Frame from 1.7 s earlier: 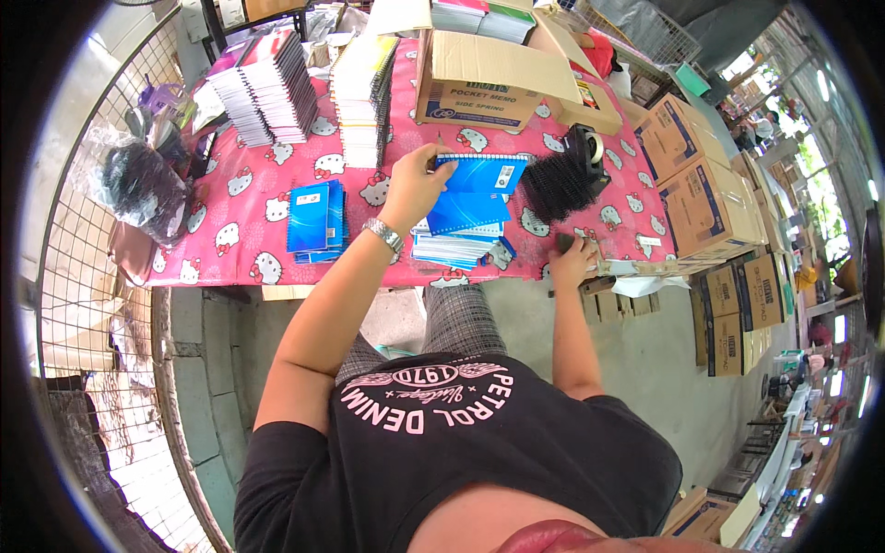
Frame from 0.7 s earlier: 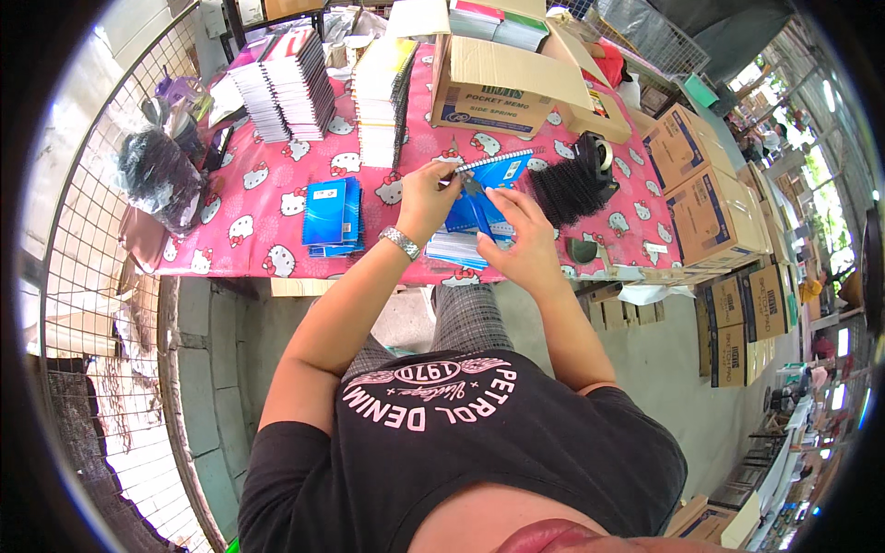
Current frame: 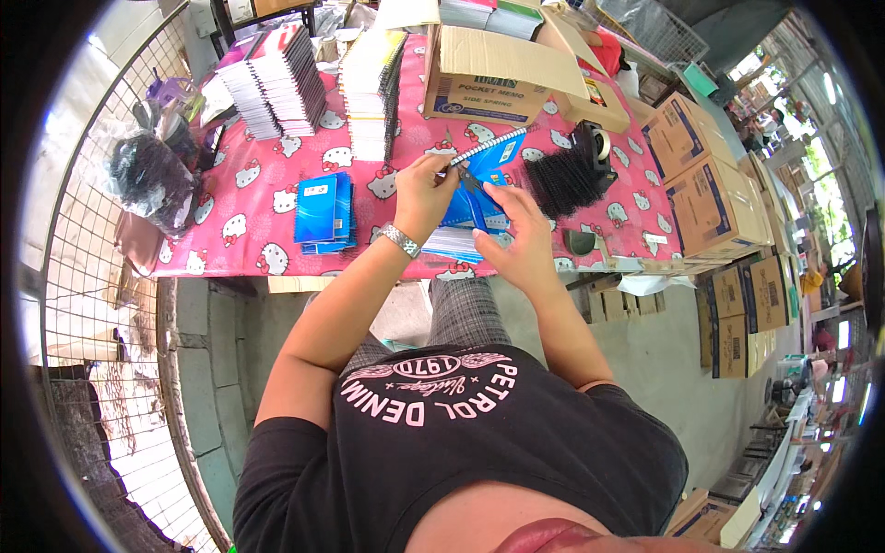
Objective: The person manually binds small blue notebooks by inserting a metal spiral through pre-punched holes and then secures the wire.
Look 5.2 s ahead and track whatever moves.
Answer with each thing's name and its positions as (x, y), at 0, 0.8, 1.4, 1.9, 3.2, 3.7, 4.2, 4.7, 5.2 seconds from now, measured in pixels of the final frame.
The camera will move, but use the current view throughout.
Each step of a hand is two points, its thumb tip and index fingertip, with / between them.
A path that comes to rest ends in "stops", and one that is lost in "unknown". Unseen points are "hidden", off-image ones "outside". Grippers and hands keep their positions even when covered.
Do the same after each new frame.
blue-handled pliers: (477, 198) (502, 249) (520, 240) stops
dark green roller: (578, 242) (578, 242) (578, 242) (578, 242) hidden (555, 193) (528, 180) (534, 166) (582, 189)
small blue notebook: (483, 174) (321, 217) (351, 210) stops
small blue notebook: hidden (460, 202) (469, 204) (464, 193) (464, 197) (473, 189) (475, 197) (473, 200) (481, 192)
black wire spiral: hidden hidden (546, 188) (507, 193) (509, 184) (501, 187) (499, 185) (491, 178) (496, 165)
left hand: (455, 169)/(455, 159) (335, 194)/(338, 172) (461, 225)/(468, 214) (483, 184)/(483, 170) (492, 206)/(492, 187) (498, 210)/(485, 182) (496, 207)/(488, 173) (481, 190)/(471, 158) (482, 171)/(469, 153)
right hand: (483, 233)/(492, 187) (502, 225)/(513, 213) (548, 187)/(547, 176) (513, 196)/(497, 184) (547, 181)/(545, 172) (563, 200)/(529, 174) (543, 199)/(512, 180) (540, 181)/(505, 158) (570, 189)/(575, 182)

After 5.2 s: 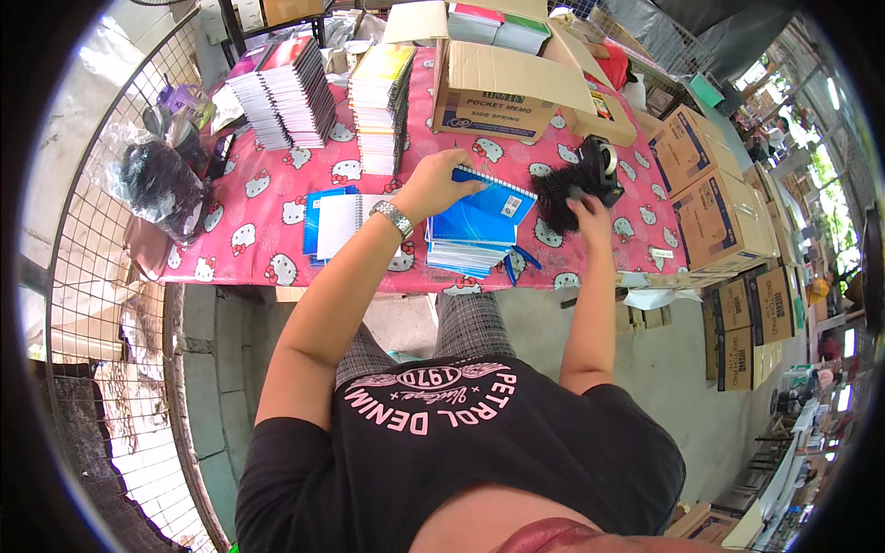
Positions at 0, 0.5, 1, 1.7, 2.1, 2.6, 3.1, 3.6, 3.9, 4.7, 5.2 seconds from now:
blue-handled pliers: (519, 260) (506, 262) (456, 231) (374, 275) (331, 273) (336, 258) (510, 240) (514, 251) stops
dark green roller: (581, 202) (587, 254) stops
small blue notebook: (481, 207) (481, 208) (479, 202) (317, 214) (309, 195) (322, 213) (316, 221) (327, 221) stops
black wire spiral: hidden hidden hidden hidden hidden hidden hidden hidden (537, 196) (525, 206) (518, 209)
left hand: (481, 188)/(468, 170) (462, 185)/(457, 174) (449, 196)/(452, 183) (298, 225)/(293, 231) (297, 218)/(292, 215) (327, 218)/(301, 192) (307, 208)/(283, 187) (468, 250)/(477, 236) (480, 205)/(482, 193) (491, 208)/(487, 195) (497, 220)/(499, 204)
right hand: (569, 203)/(575, 194) (499, 261)/(514, 239) (471, 243)/(483, 205) (390, 271)/(377, 260) (348, 299)/(334, 283) (332, 255)/(331, 243) (503, 241)/(515, 225) (534, 217)/(536, 209) (539, 201)/(536, 181) (525, 217)/(518, 196) (527, 209)/(527, 191)

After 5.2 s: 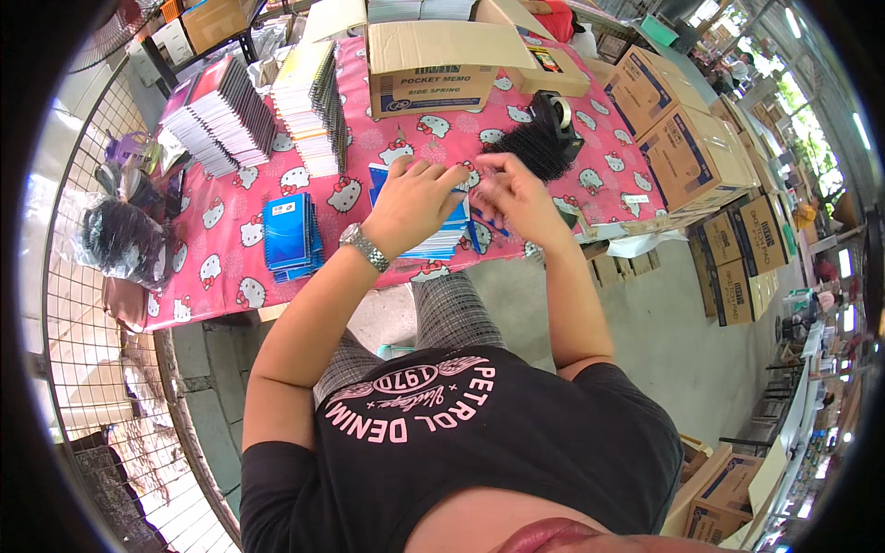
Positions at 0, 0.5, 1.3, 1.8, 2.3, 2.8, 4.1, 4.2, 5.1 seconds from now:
blue-handled pliers: (480, 227) (480, 227) (480, 227) (480, 227) (480, 227) (481, 231) (484, 200) (488, 215) (486, 225)
dark green roller: (568, 218) (518, 163) (468, 167) (450, 152) (494, 150) (565, 213) stops
small blue notebook: (422, 196) (420, 193) (430, 193) (425, 199) (428, 191) (432, 185) (304, 166) (277, 144) (287, 222)
black wire spiral: (478, 181) (442, 176) (452, 175) (442, 173) (441, 163) (439, 148) hidden hidden hidden
left hand: (456, 196)/(456, 179) (444, 194)/(428, 178) (455, 197)/(440, 168) (426, 181)/(423, 155) (417, 168)/(413, 147) (421, 160)/(410, 139) (295, 148)/(293, 141) (286, 158)/(283, 158) (433, 226)/(439, 211)
right hand: (487, 180)/(487, 160) (523, 169)/(512, 150) (485, 188)/(467, 170) (476, 158)/(447, 150) (492, 151)/(487, 146) (476, 228)/(489, 203) (480, 198)/(489, 178) (481, 217)/(489, 199) (514, 170)/(513, 155)

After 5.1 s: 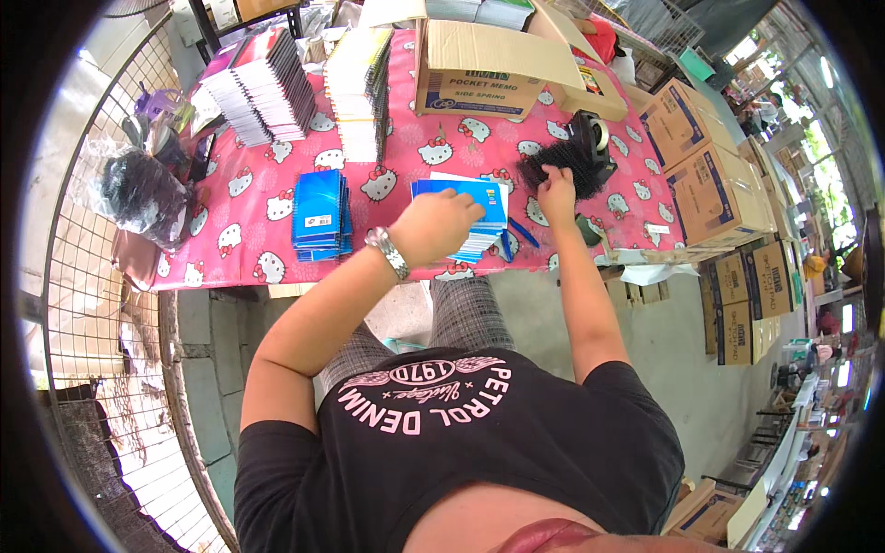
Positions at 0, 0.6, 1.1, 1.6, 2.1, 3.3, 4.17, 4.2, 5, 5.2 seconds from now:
dark green roller: (590, 231) (590, 231) (590, 231) (590, 231) (590, 231) (506, 184) (509, 194) (509, 195) (510, 173) (511, 174)
black wire spiral: (545, 174) (523, 188) (514, 185) (516, 186) (519, 188) (484, 184) (485, 182) (484, 182) (485, 178) (481, 174)
left hand: (463, 228)/(471, 214) (484, 183)/(477, 171) (490, 187)/(489, 175) (495, 190)/(494, 175) (498, 196)/(498, 185) (480, 200)/(463, 177) (481, 196)/(468, 174) (480, 196)/(467, 175) (475, 194)/(462, 165) (466, 187)/(454, 158)
right hand: (542, 183)/(543, 168) (519, 194)/(514, 175) (518, 204)/(511, 185) (517, 204)/(517, 183) (568, 178)/(568, 176) (496, 195)/(508, 176) (494, 192)/(498, 183) (493, 192)/(495, 183) (521, 189)/(502, 167) (527, 185)/(496, 169)

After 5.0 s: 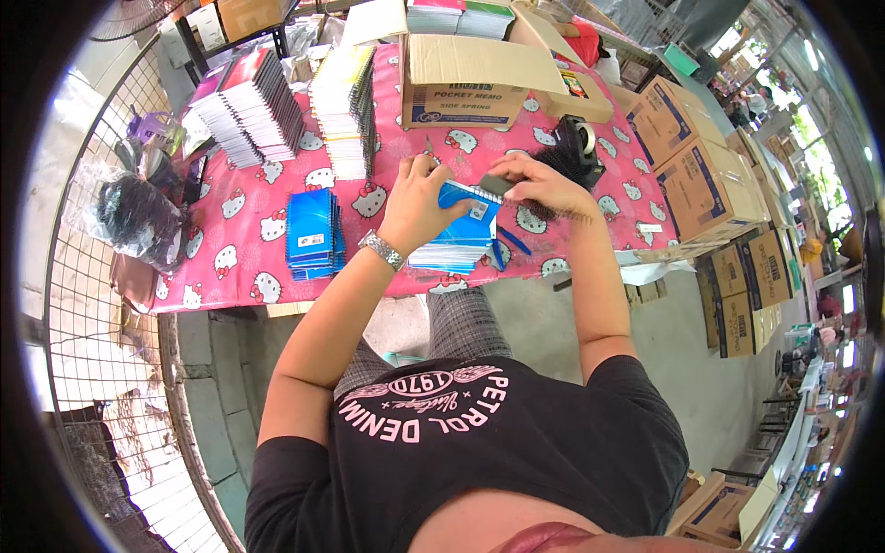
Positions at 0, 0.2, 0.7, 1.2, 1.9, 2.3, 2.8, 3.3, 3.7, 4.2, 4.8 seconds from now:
blue-handled pliers: (505, 242) (505, 242) (505, 242) (505, 242) (505, 242) (505, 242) (497, 248) (471, 210) (446, 216) (508, 204) (498, 244)
dark green roller: (496, 184) (497, 185) (494, 169) (568, 184) (574, 212) (578, 238) stops
small blue notebook: (459, 213) (457, 209) (453, 213) (452, 210) (450, 190) (448, 207) (449, 199) (456, 198) (456, 196) (335, 178) (301, 224)
black wire spiral: (473, 189) (469, 185) (465, 188) (463, 183) (448, 175) (449, 174) (458, 164) (465, 165) (461, 167) hidden hidden
left hand: (464, 206)/(449, 178) (455, 200)/(441, 171) (448, 196)/(438, 172) (443, 188)/(435, 169) (442, 190)/(426, 167) (437, 187)/(422, 169) (437, 175)/(422, 163) (436, 184)/(425, 179) (429, 191)/(427, 178) (312, 195)/(306, 189) (410, 222)/(405, 205)
right hand: (509, 198)/(490, 177) (514, 194)/(484, 180) (531, 171)/(483, 153) (554, 185)/(569, 184) (456, 187)/(450, 170) (459, 184)/(444, 164) (495, 247)/(509, 227) (462, 230)/(478, 184) (449, 239)/(456, 193) (504, 206)/(513, 183) (523, 194)/(525, 189)

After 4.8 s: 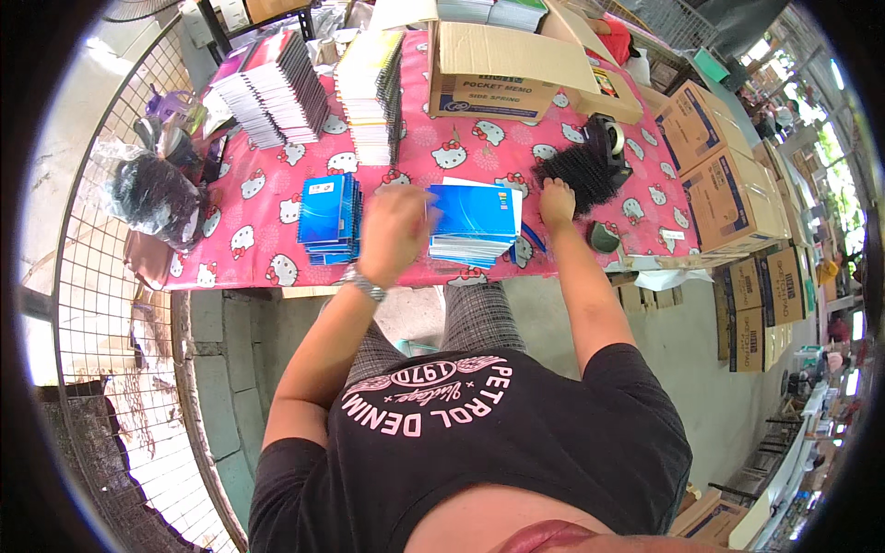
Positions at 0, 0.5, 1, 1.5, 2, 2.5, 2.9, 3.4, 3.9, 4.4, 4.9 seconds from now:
dark green roller: (603, 236) (603, 236) (603, 236) (603, 236) (603, 236) (603, 236) (601, 230) (513, 197) (518, 187) (509, 173) (593, 196)
black wire spiral: hidden (561, 202) (559, 215) (523, 212) (525, 199) (517, 197) (507, 200) (490, 203) (488, 199) (474, 185) (478, 171)
left hand: (432, 215)/(427, 197) (466, 234)/(477, 223) (471, 224)/(481, 213) (482, 195)/(486, 183) (491, 203)/(489, 191) (497, 211)/(499, 193) (495, 210)/(492, 197) (488, 216)/(478, 192) (486, 217)/(472, 190) (459, 192)/(446, 166) (453, 177)/(441, 162)
right hand: (546, 190)/(548, 185) (554, 217)/(559, 186) (553, 228)/(555, 200) (523, 200)/(506, 186) (520, 205)/(519, 188) (516, 215)/(521, 184) (588, 221)/(612, 220) (524, 212)/(504, 190) (542, 203)/(504, 180) (519, 184)/(485, 161) (578, 196)/(601, 193)

